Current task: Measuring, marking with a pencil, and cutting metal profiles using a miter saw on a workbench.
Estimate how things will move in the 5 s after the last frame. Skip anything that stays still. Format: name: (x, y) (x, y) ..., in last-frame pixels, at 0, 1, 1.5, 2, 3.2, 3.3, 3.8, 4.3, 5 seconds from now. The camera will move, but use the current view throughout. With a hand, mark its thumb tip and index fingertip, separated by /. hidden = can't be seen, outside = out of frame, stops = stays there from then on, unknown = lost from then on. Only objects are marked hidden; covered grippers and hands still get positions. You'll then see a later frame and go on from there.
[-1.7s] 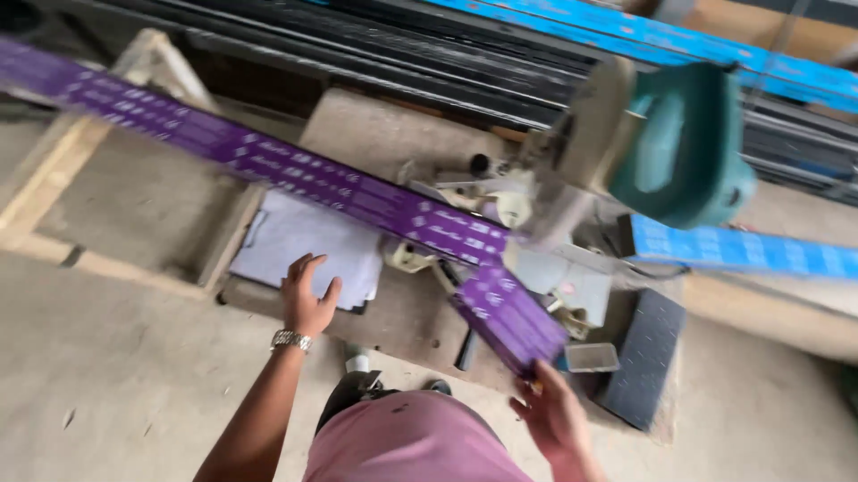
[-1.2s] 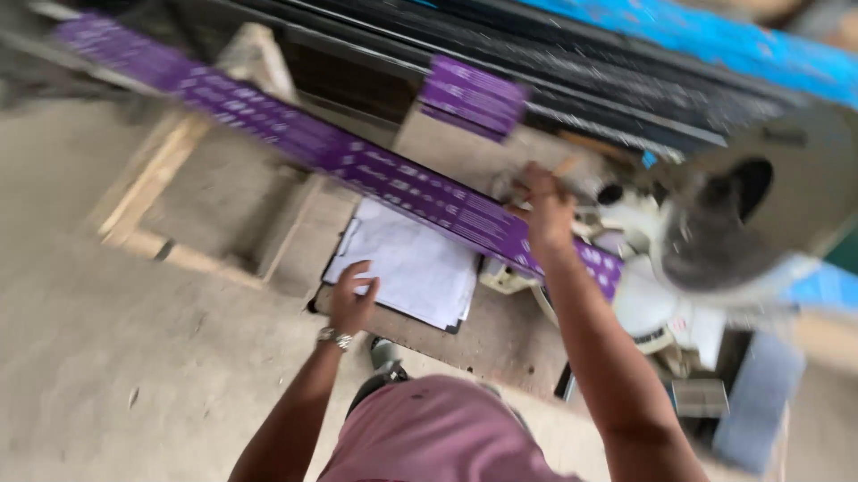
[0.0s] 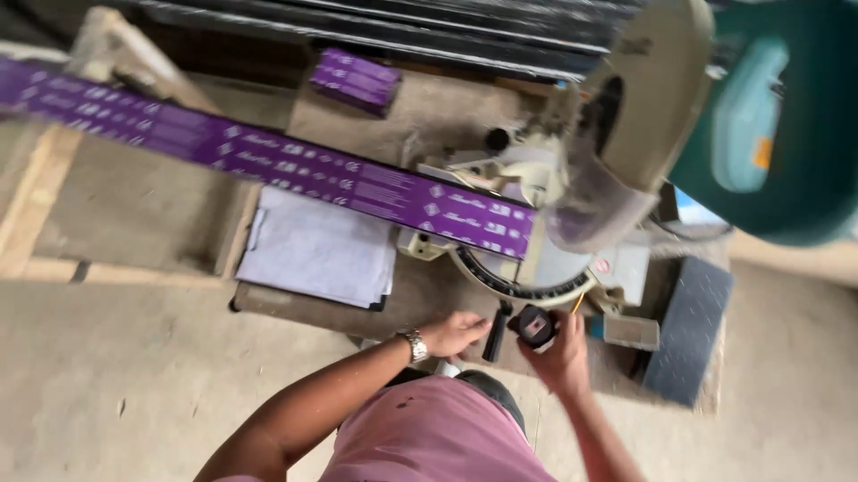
tape measure: (534, 327) hidden hidden (396, 220) (438, 233) (457, 245) (578, 282) (547, 295) (503, 313)
orange pencil: (578, 304) hidden hidden (392, 200) (450, 213) (465, 217) (560, 246) hidden hidden
left hand: (488, 319)/(483, 331) (261, 227)/(257, 214) (88, 131)/(96, 142) (28, 110)/(17, 109) (54, 119)/(31, 113) (68, 122)/(41, 118) (203, 164)/(175, 140) (345, 202)/(334, 187) (200, 197)/(216, 194)

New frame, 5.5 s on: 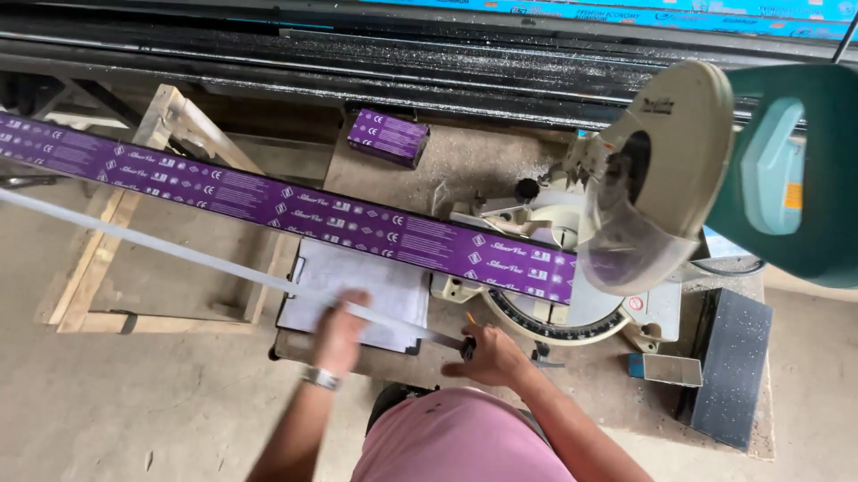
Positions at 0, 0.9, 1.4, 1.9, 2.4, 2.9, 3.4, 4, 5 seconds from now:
long purple metal profile: (275, 205) (329, 220) (433, 330) outside outside outside outside outside hidden
tape measure: (468, 348) (470, 323) stops
orange pencil: (471, 320) outside outside outside hidden hidden hidden hidden hidden
left hand: (341, 296)/(352, 291) (204, 194)/(225, 198) unknown
right hand: (441, 367)/(464, 335) (500, 329)/(512, 335) outside outside outside unknown

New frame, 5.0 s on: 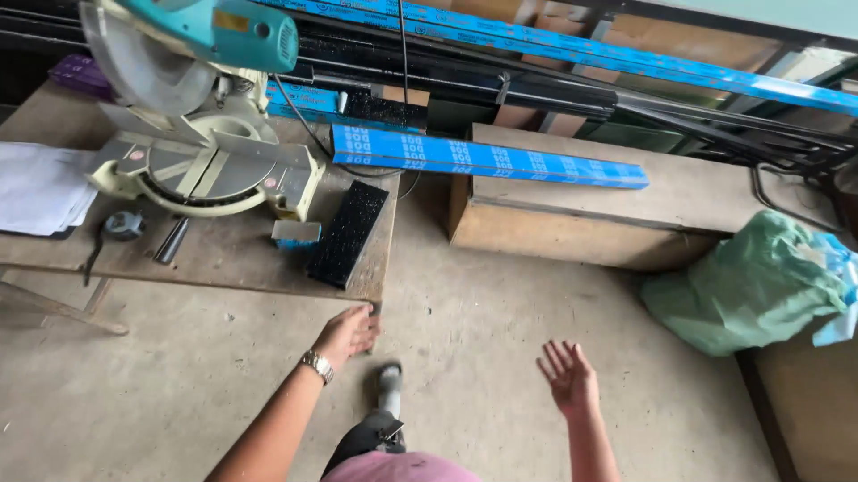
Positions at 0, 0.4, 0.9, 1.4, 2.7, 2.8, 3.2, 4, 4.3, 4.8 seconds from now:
orange pencil: hidden hidden hidden hidden hidden hidden hidden hidden (558, 226) (539, 202)
blue DOS metal profile: (489, 159) (489, 159) (377, 295) (379, 416) (466, 235) (432, 218) (342, 166) (248, 73) (295, 69) (352, 75)
left hand: (372, 304)/(378, 307) (406, 262)/(395, 273) (257, 314)/(275, 309) outside/(214, 461) (379, 254)/(391, 232) (327, 231)/(344, 200) (248, 155)/(274, 140) (262, 109)/(259, 125) (296, 107)/(289, 126) (421, 91)/(406, 79)
right hand: (579, 343)/(567, 341) outside (505, 419)/(495, 431) (535, 326)/(513, 313) unknown

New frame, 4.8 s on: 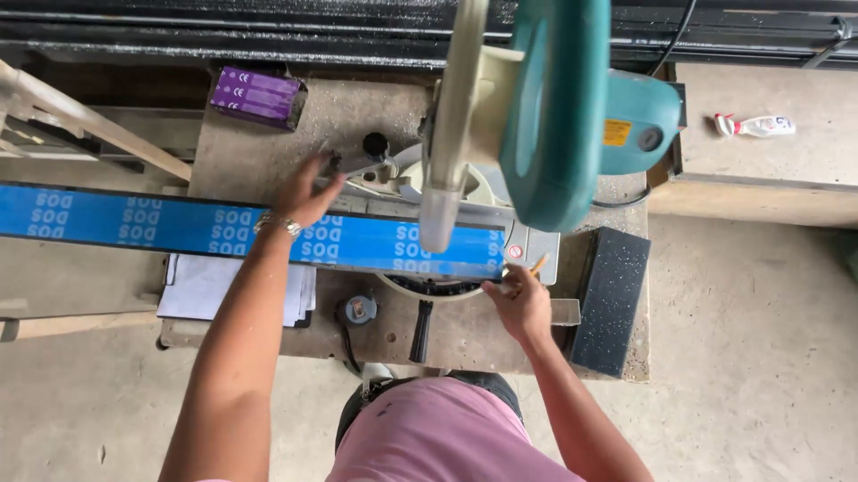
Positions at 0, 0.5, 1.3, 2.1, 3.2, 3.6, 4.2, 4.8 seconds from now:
tape measure: (358, 309) (358, 309) (377, 300) (373, 353) hidden hidden hidden (545, 260)
orange pencil: (538, 266) (542, 257) (487, 305) (352, 328) (392, 247) (403, 225) (479, 225) (554, 224)
left hand: (351, 176)/(332, 155) (349, 272)/(329, 181) (384, 321)/(386, 293) (365, 342)/(366, 337) outside outside (290, 295)/(296, 207) (237, 261)/(265, 202)
right hand: (485, 286)/(507, 268) (501, 271)/(512, 273) (449, 322)/(454, 323) (349, 391)/(335, 327) unknown

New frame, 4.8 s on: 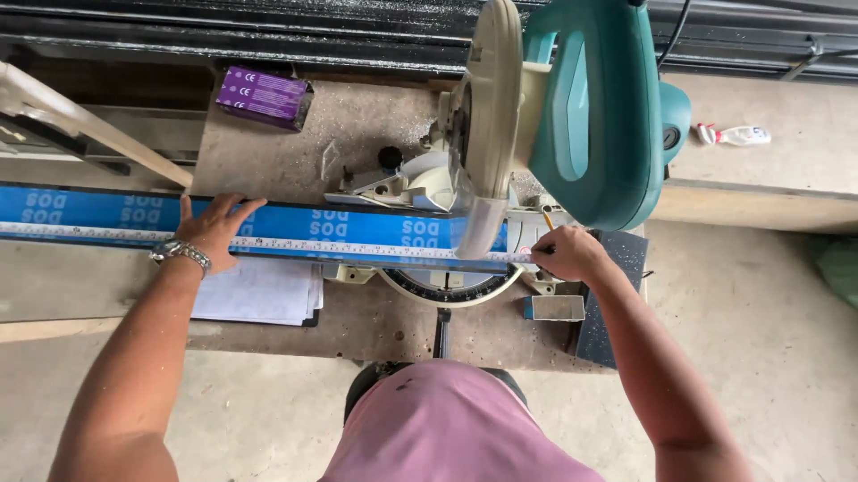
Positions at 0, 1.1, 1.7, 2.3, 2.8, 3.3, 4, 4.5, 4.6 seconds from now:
tape measure: (540, 254) (517, 262) (515, 265) (515, 265) hidden hidden hidden hidden hidden
orange pencil: (548, 221) (537, 214) (560, 207) hidden hidden hidden hidden hidden hidden
left hand: (233, 258)/(263, 198) (463, 271)/(475, 254) stops
right hand: (533, 257)/(533, 253) (516, 257)/(515, 239) (532, 226)/(517, 214) (487, 243)/(482, 238) (482, 252)/(488, 244) (478, 255)/(490, 243) (487, 254)/(496, 243) (487, 253)/(502, 248) (485, 255)/(502, 250)

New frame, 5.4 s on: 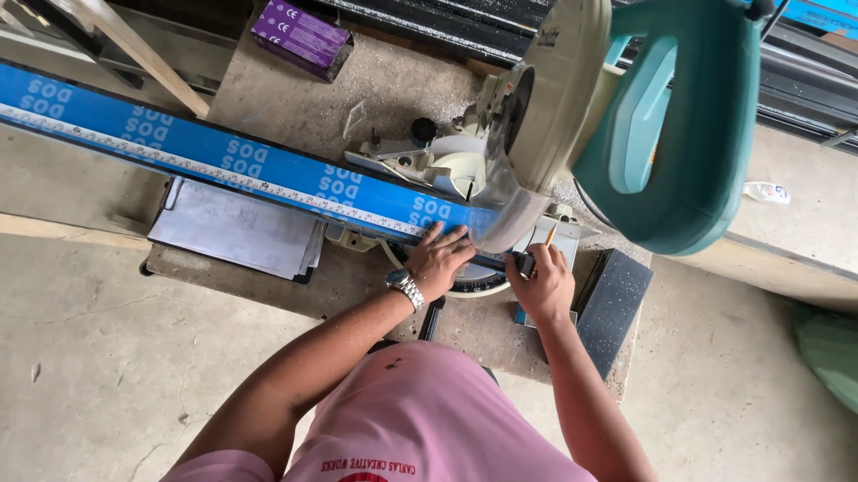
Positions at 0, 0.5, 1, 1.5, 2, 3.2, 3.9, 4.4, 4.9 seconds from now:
tape measure: (524, 264) (451, 284) (319, 271) (474, 392) (478, 318) (467, 323) stops
orange pencil: (550, 237) (470, 254) (337, 240) (436, 274) (511, 300) hidden hidden hidden hidden
Makita miter saw head with teal handle: (610, 114) (610, 114) (610, 114) (610, 114) (610, 114) (610, 114) (514, 205) (515, 205) (507, 216)
left hand: (469, 261)/(475, 253) (314, 240)/(304, 247) (301, 285)/(323, 236) (337, 243)/(358, 164) (329, 228)/(364, 172) (344, 233)/(371, 177) (348, 235)/(373, 176) (360, 238)/(370, 176) (359, 238)/(371, 177)
right hand: (511, 259)/(529, 252) (447, 276)/(453, 282) (281, 280)/(315, 256) (504, 367)/(494, 395) (466, 289)/(488, 292) outside/(848, 94) (532, 265)/(556, 263) (532, 263)/(551, 261) (523, 266)/(546, 271)

